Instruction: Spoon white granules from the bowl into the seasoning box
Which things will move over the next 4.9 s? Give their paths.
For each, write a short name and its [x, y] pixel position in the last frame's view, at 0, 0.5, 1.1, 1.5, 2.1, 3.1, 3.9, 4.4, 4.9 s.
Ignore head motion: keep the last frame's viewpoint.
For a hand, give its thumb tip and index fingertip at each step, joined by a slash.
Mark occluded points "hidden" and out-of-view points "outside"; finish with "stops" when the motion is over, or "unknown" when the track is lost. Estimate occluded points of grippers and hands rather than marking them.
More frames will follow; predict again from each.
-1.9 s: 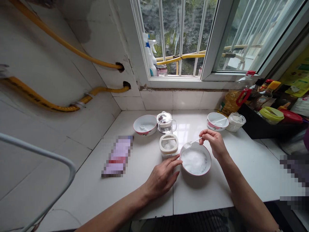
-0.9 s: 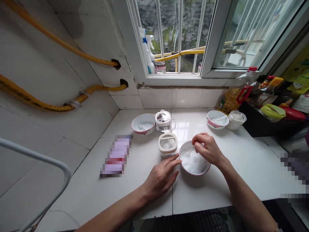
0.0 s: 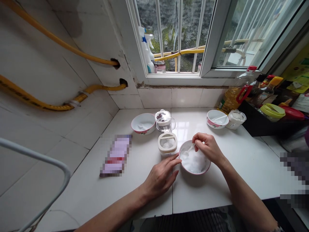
small white plastic spoon: [190, 150] [189, 142] [185, 139] [189, 150] [192, 146] [179, 136] [190, 148] [192, 145] [176, 139]
right hand: [197, 142]/[194, 146] [199, 134]/[197, 136] [198, 137]/[194, 139] [195, 143]/[193, 148] [201, 138]/[197, 140] [192, 137]/[189, 137] [197, 141]/[194, 145] [202, 136]/[199, 138] [188, 140]/[184, 140]

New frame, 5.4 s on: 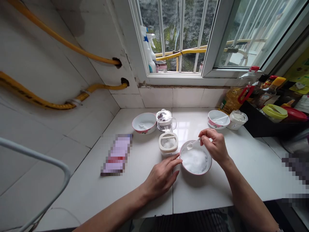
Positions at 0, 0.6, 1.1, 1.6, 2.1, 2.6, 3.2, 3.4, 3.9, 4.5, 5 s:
small white plastic spoon: [194, 143] [191, 147] [192, 141] [173, 142] [192, 149] [192, 147] [175, 141] [179, 138] [190, 149] [193, 145] [191, 142]
right hand: [203, 137]/[199, 140] [200, 138]/[197, 141] [201, 134]/[199, 135] [188, 144]/[181, 146] [198, 141]/[195, 146] [200, 138]/[198, 141] [188, 142]/[183, 144] [194, 142]/[187, 143] [196, 142]/[193, 147] [201, 138]/[199, 140] [201, 135]/[199, 136]

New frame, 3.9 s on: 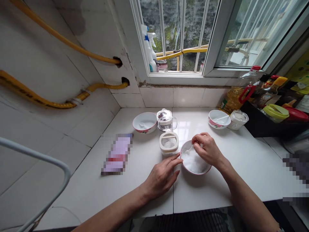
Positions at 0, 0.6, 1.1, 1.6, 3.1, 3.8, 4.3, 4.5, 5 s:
small white plastic spoon: [190, 149] [193, 145] [191, 142] [174, 141] [187, 139] [192, 143] [190, 148] stops
right hand: [197, 142]/[193, 147] [202, 137]/[199, 139] [202, 135]/[200, 136] [188, 144]/[181, 147] [198, 133]/[197, 135] [202, 137]/[199, 139] [199, 140]/[196, 142] [200, 139]/[197, 141] [197, 141]/[196, 143]

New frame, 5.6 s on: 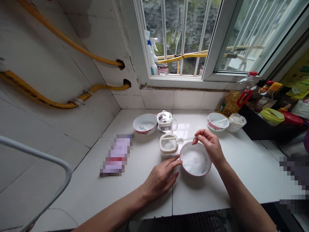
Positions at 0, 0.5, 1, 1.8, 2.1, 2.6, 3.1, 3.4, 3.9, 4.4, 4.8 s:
small white plastic spoon: [186, 139] [187, 141] [190, 152] [190, 150] [191, 149] [192, 147] [176, 142] [190, 143] [191, 148] [188, 139] [183, 139]
right hand: [197, 135]/[195, 136] [200, 140]/[196, 142] [197, 145]/[194, 148] [197, 144]/[195, 147] [200, 141]/[198, 143] [201, 139]/[199, 140] [189, 142]/[185, 144] [202, 139]/[198, 142] [200, 142]/[196, 144] [199, 134]/[197, 135] [196, 141]/[191, 142]

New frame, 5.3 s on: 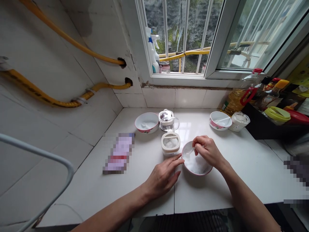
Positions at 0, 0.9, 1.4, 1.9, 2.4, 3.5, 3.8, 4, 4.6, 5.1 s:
small white plastic spoon: [191, 151] [192, 152] [194, 149] [194, 146] [193, 138] [194, 147] [192, 150] [192, 150] [189, 137] [194, 144]
right hand: [198, 145]/[195, 150] [198, 145]/[195, 149] [202, 141]/[198, 144] [202, 140]/[198, 143] [204, 133]/[201, 135] [202, 139]/[199, 141] [199, 143]/[196, 148] [199, 143]/[196, 146] [201, 134]/[198, 135] [203, 140]/[199, 144]

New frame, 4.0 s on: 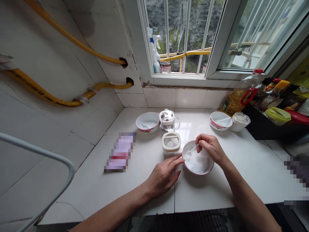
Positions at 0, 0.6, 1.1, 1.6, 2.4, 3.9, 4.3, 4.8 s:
small white plastic spoon: [193, 150] [189, 137] [195, 144] [193, 149] [193, 148] [193, 149] [189, 136] [193, 142]
right hand: [199, 143]/[196, 146] [201, 133]/[198, 135] [203, 140]/[200, 144] [200, 142]/[196, 147] [200, 141]/[197, 144] [201, 141]/[198, 144] [201, 134]/[198, 134] [203, 138]/[199, 141]

